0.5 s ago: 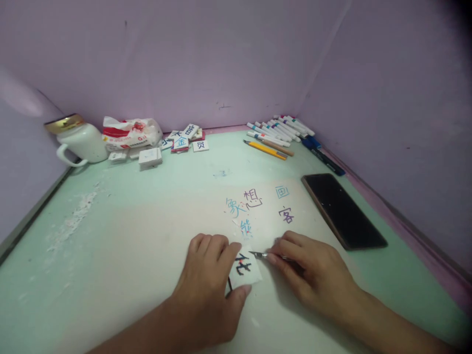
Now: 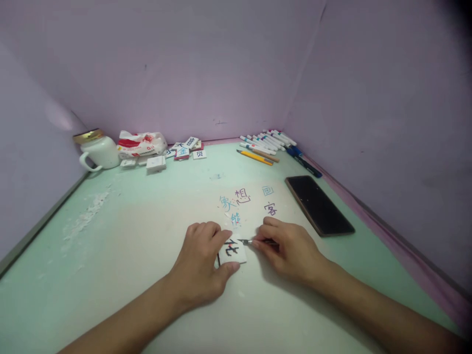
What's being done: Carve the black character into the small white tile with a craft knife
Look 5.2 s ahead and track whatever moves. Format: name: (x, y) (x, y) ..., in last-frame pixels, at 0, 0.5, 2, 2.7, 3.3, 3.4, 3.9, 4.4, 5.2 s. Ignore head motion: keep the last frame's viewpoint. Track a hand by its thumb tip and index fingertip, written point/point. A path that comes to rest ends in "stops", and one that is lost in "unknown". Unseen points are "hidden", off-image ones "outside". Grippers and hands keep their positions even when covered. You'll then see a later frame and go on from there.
left hand: (233, 260)/(233, 239) (233, 259)/(233, 238) (236, 265)/(241, 239) (237, 266)/(240, 239) (235, 267)/(241, 240) (235, 267)/(241, 241) (239, 270)/(231, 241) (234, 266)/(234, 243) (234, 265)/(233, 243)
right hand: (256, 242)/(262, 248) (259, 245)/(267, 252) (260, 241)/(260, 246) (260, 240)/(264, 249) (265, 239)/(263, 250) (265, 239)/(264, 249) (262, 237)/(261, 241) (256, 243)/(259, 249) (258, 248)/(267, 257)

